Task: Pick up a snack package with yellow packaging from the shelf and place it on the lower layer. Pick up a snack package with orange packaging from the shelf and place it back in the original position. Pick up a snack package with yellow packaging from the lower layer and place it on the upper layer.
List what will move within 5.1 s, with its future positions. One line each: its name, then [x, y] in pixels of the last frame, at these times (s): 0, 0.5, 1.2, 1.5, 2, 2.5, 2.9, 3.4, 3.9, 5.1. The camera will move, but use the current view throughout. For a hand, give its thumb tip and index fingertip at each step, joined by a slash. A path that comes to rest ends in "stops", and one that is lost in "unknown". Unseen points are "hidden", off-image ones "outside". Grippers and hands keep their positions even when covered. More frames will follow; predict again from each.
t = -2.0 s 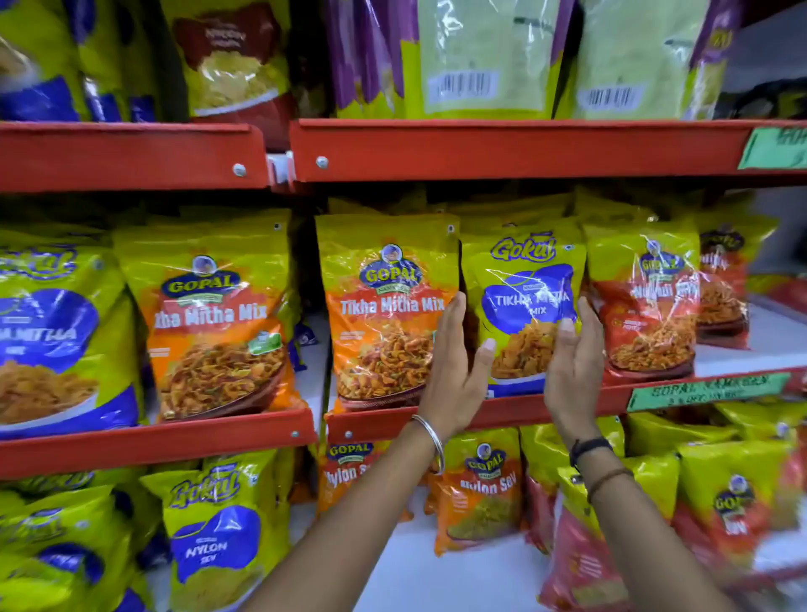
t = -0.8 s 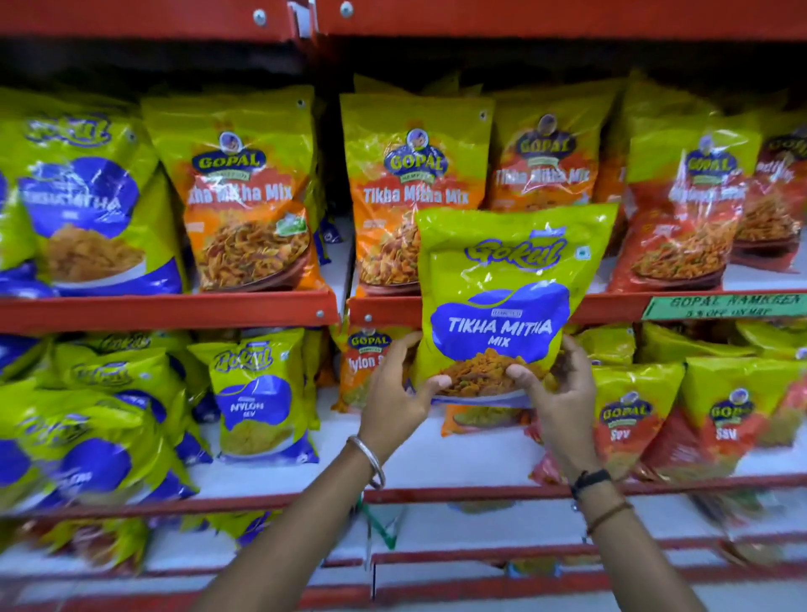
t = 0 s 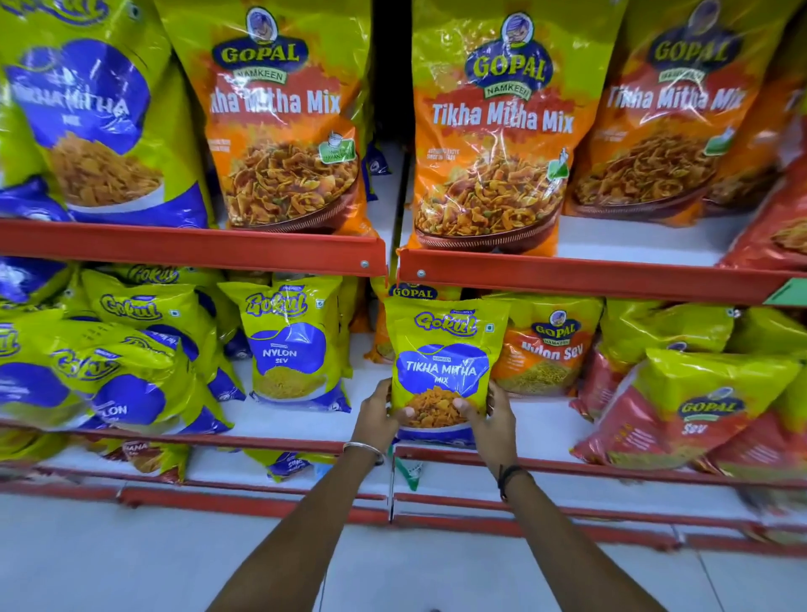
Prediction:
orange Gopal Tikha Mitha Mix packet: [275, 107] [275, 107] [286, 106] [270, 83] [299, 264] [348, 259] [613, 157] [713, 127] [673, 146] [680, 149]
left hand: [415, 409]/[400, 383] [335, 290]/[338, 269] [261, 193]/[227, 151] [224, 213]/[166, 148] [217, 358]/[208, 294] [278, 363]/[246, 293] [535, 283]/[495, 202] [666, 211]/[617, 156] [634, 221]/[615, 168] [395, 437]/[383, 401]
right hand: [454, 399]/[473, 377] [412, 276]/[411, 256] [293, 179]/[350, 144] [303, 202]/[332, 145] [323, 349]/[347, 315] [352, 356]/[391, 316] [627, 285]/[668, 228] [744, 215]/[788, 172] [744, 210]/[771, 193] [449, 435]/[469, 394]

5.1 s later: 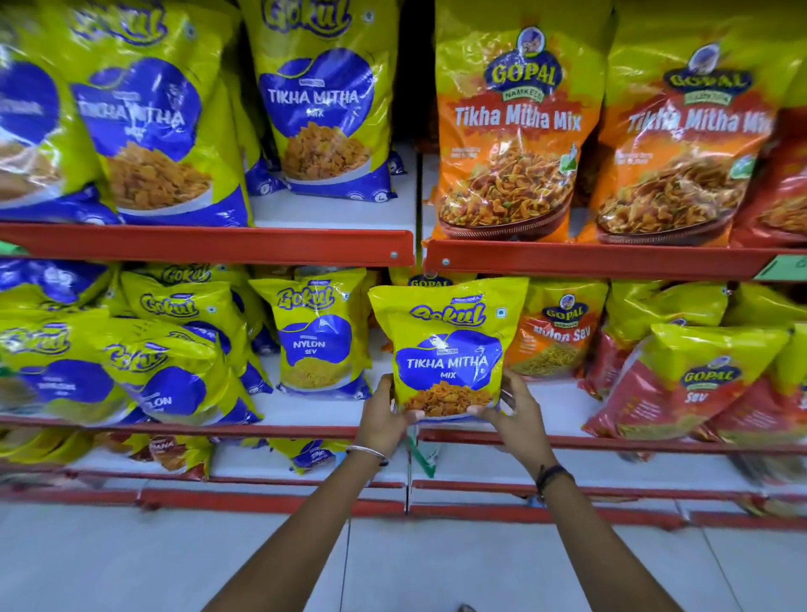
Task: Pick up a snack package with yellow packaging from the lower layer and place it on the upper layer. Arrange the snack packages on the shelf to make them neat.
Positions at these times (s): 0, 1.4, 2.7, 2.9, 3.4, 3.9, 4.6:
yellow and blue Gokul Tikha Mitha Mix packet: [448, 350] [327, 89] [329, 129] [313, 120] stops
orange Gopal Tikha Mitha Mix packet: [687, 130] [687, 130] [687, 130] [687, 130] [687, 130] [687, 130] [651, 145]
left hand: [421, 415]/[408, 383] [272, 213]/[245, 170] [219, 34]/[220, 40] [187, 32]/[191, 19] [306, 135]/[279, 75] [499, 149]/[498, 79] [622, 60]/[613, 37]
right hand: [472, 411]/[488, 373] [348, 209]/[388, 160] [393, 10]/[403, 43] [383, 28]/[404, 12] [323, 134]/[344, 78] [523, 144]/[546, 94] [788, 57]/[784, 40]

